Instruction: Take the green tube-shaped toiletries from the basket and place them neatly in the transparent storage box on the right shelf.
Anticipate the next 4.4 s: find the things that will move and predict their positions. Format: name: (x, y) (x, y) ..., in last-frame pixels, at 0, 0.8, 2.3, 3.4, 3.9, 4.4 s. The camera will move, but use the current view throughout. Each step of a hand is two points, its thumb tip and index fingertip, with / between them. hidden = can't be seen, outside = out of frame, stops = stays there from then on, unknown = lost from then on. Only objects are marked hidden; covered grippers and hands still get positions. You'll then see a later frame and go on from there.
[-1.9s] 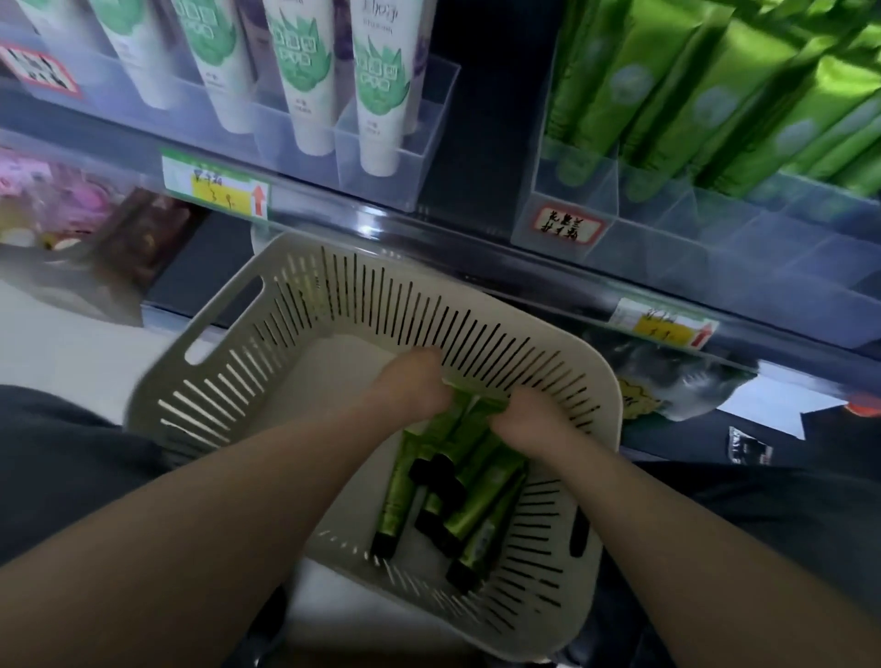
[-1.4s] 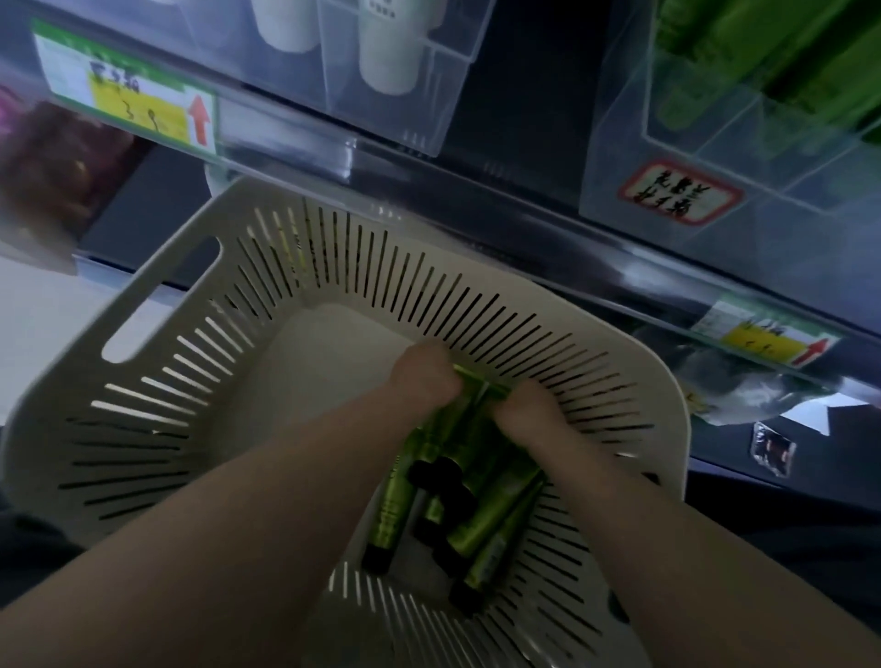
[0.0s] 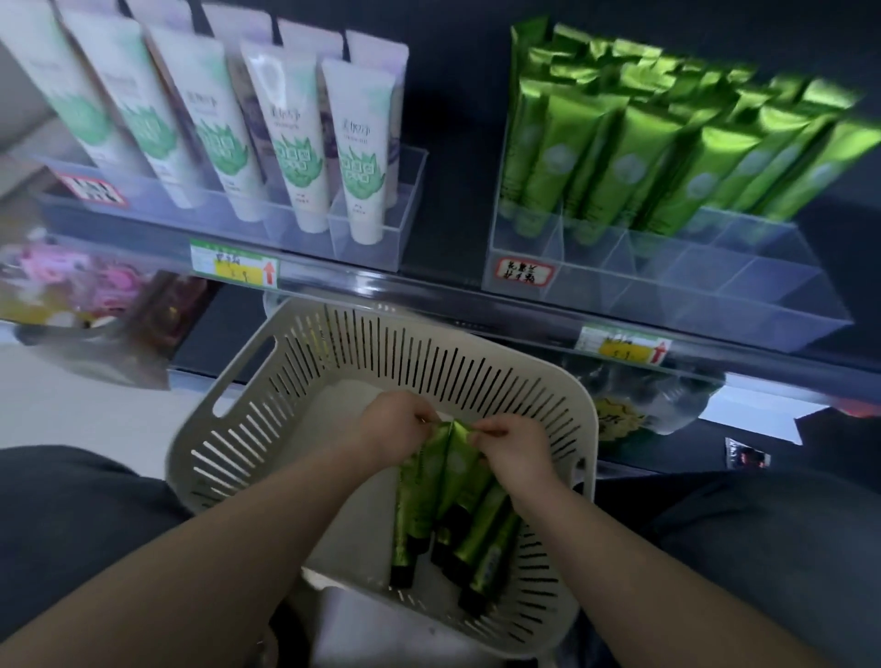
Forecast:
green tube with black cap: (428, 489) (530, 390) (746, 180) (757, 191) (725, 193) (725, 193)
green tube with black cap: (456, 475) (584, 395) (799, 184) (800, 194) (758, 201) (758, 201)
left hand: (435, 422)/(441, 428) (559, 313)/(570, 317) (802, 96)/(809, 101) (768, 162)/(815, 85) (741, 182)/(795, 37) (584, 291)/(601, 148)
right hand: (471, 432)/(464, 427) (636, 330)/(630, 325) (856, 115)/(860, 108) (820, 173)/(842, 82) (761, 196)/(813, 59) (565, 323)/(589, 190)

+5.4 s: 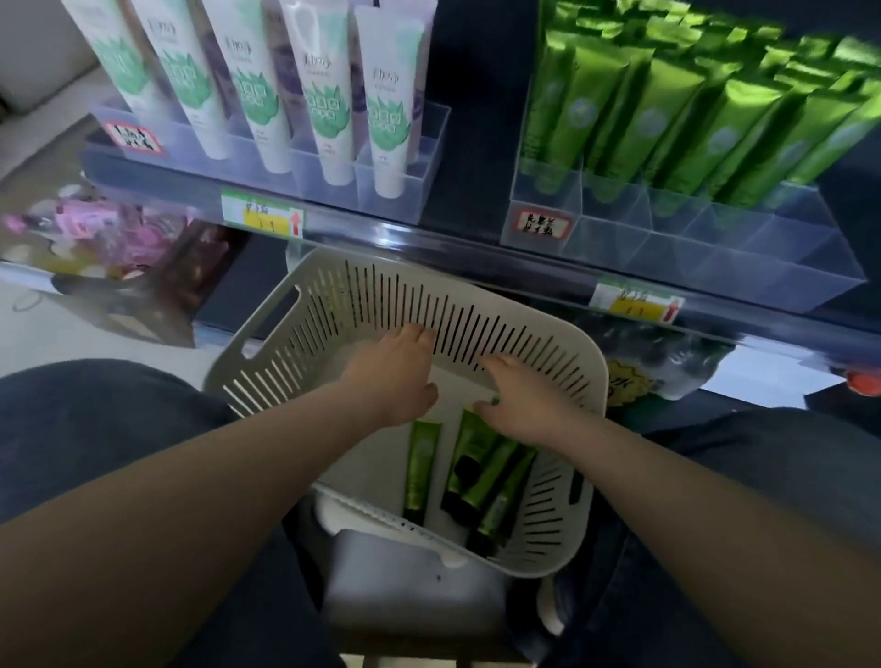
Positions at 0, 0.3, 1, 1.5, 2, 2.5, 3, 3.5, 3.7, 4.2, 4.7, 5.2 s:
green tube with black cap: (420, 471) (420, 471) (420, 471) (417, 474) (417, 462) (422, 456) (443, 407) (581, 344) (689, 320) outside outside outside
green tube with black cap: (479, 448) (479, 448) (479, 448) (482, 460) (476, 461) (467, 453) (504, 412) (614, 367) (694, 350) outside outside outside
left hand: (440, 381)/(433, 327) (440, 386)/(438, 375) (429, 407)/(428, 403) (425, 420)/(423, 416) (415, 417)/(409, 418) (421, 409)/(427, 407) (442, 347)/(451, 348) (572, 258)/(583, 268) (672, 219)/(684, 233) outside outside outside
right hand: (469, 404)/(469, 361) (483, 406)/(478, 408) (480, 432)/(481, 420) (466, 443)/(487, 425) (477, 427)/(488, 408) (474, 417)/(476, 403) (518, 373)/(520, 357) (652, 314)/(661, 306) (756, 290)/(757, 284) outside outside outside

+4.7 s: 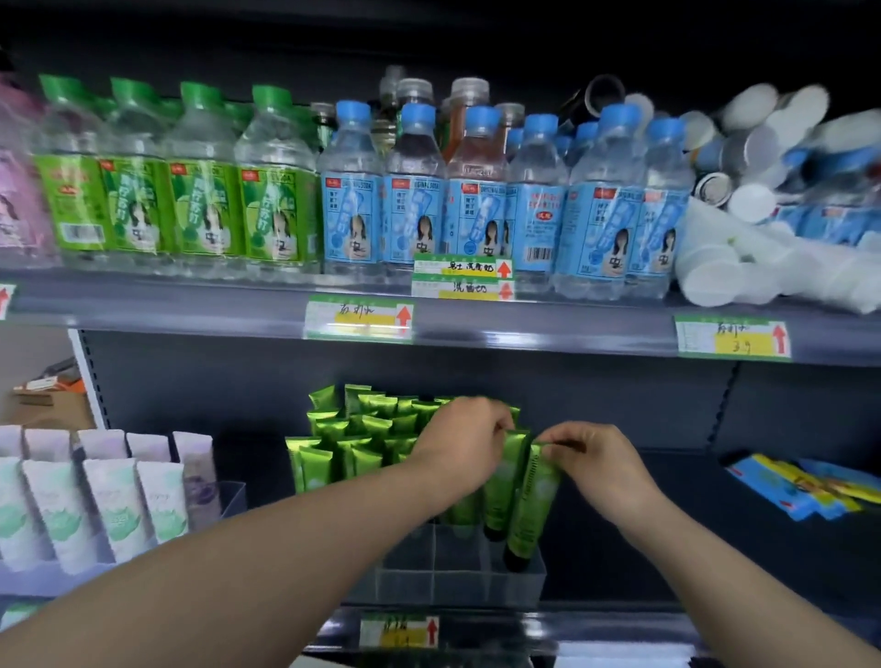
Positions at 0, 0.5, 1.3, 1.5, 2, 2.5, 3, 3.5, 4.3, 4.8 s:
green tube with black cap: (504, 485) (508, 452) (494, 486) (493, 492) (493, 490) (493, 484) stops
green tube with black cap: (533, 505) (533, 461) (513, 488) (512, 492) (512, 494) (515, 489) stops
left hand: (499, 422)/(514, 418) (509, 407)/(522, 406) (496, 431)/(508, 436) (497, 431)/(510, 434) (498, 440)/(508, 423) (475, 460)/(485, 402) (373, 563)/(380, 457) outside/(247, 624) outside outside
right hand: (545, 447)/(533, 448) (542, 420)/(528, 420) (515, 447)/(497, 447) (520, 448)/(499, 445) (516, 443)/(498, 430) (482, 454)/(487, 399) (363, 572)/(381, 466) outside/(278, 626) outside outside

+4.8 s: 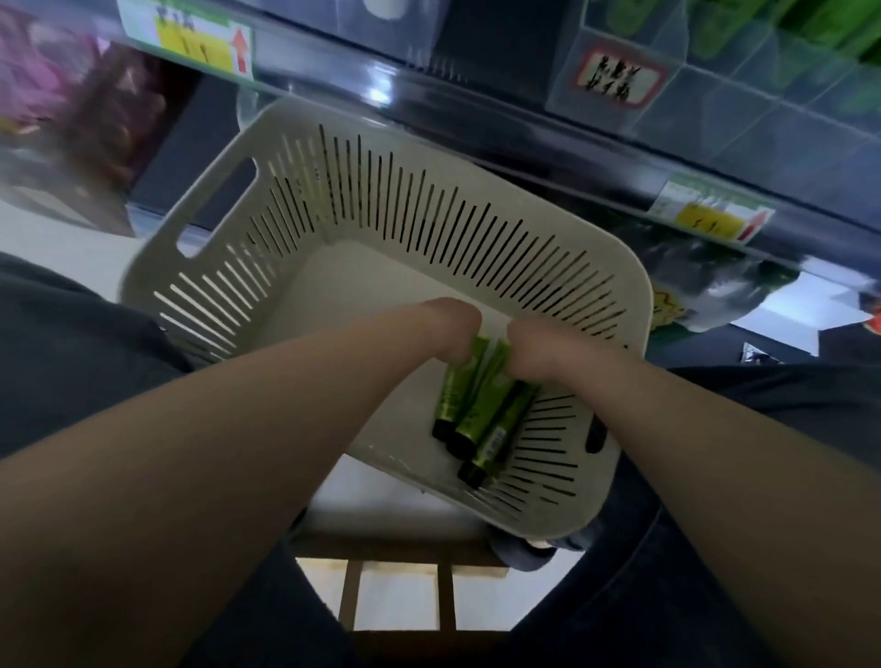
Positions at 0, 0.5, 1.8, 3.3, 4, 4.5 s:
green tube with black cap: (458, 388) (454, 395) (419, 398) outside outside outside
green tube with black cap: (483, 401) (472, 411) (455, 401) outside outside outside
left hand: (463, 354)/(461, 328) (471, 356)/(474, 327) (441, 343)/(446, 335) outside outside outside
right hand: (513, 368)/(519, 368) (490, 390)/(498, 381) (480, 347)/(469, 348) outside outside outside

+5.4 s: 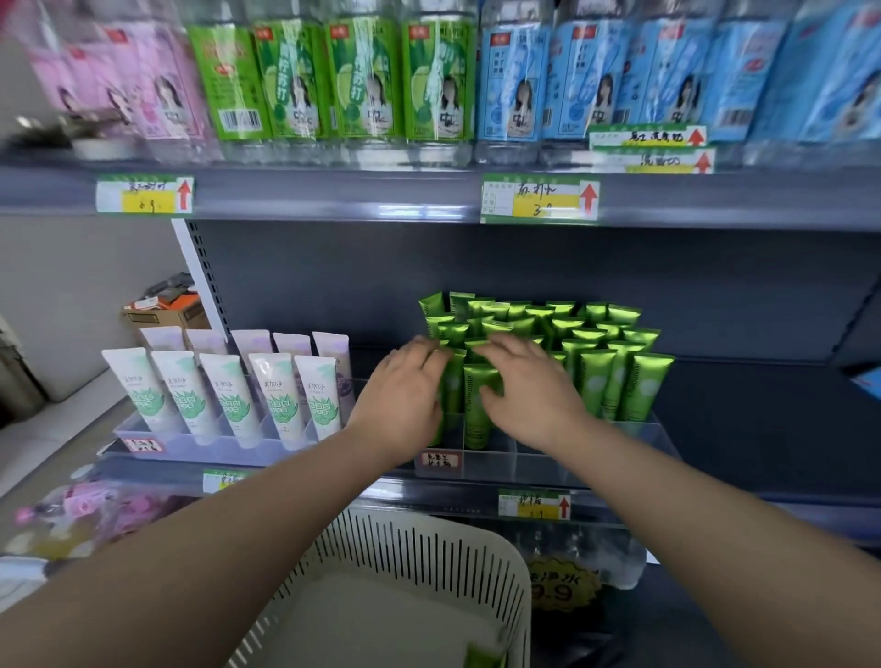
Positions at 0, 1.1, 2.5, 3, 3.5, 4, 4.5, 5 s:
green tube with black cap: (450, 390) (428, 390) stops
green tube with black cap: outside outside hidden outside outside outside (401, 624) (451, 544)
green tube with black cap: outside outside outside outside outside outside (456, 622) (522, 534)
left hand: (436, 398)/(452, 343) (430, 585)/(419, 494) unknown
right hand: (479, 383)/(471, 336) (425, 617)/(430, 521) outside outside outside (453, 654)/(450, 646) (460, 580)/(455, 571) (530, 474)/(523, 479)

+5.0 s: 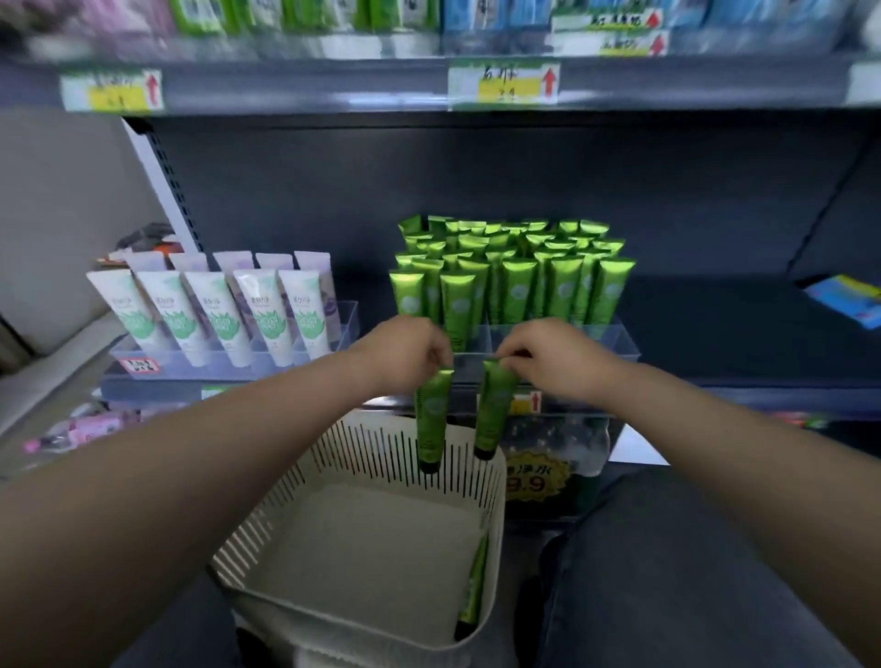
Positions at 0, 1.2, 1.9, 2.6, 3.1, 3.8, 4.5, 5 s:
green tube with black cap: (432, 420) (519, 299) (512, 307) (509, 304) (507, 303) (507, 303) hidden hidden
green tube with black cap: (494, 408) (566, 301) (556, 309) (526, 309) (526, 309) (526, 309) hidden hidden
left hand: (435, 361)/(449, 359) (512, 253)/(527, 252) (501, 270)/(524, 257) (494, 291)/(499, 219) (443, 405)/(439, 329) (431, 520)/(420, 493) (465, 559)/(450, 559) unknown
right hand: (500, 357)/(495, 365) (580, 255)/(566, 262) (564, 272)/(555, 259) (513, 295)/(510, 225) (446, 408)/(434, 328) (470, 494)/(452, 482) (485, 543)/(484, 542) unknown

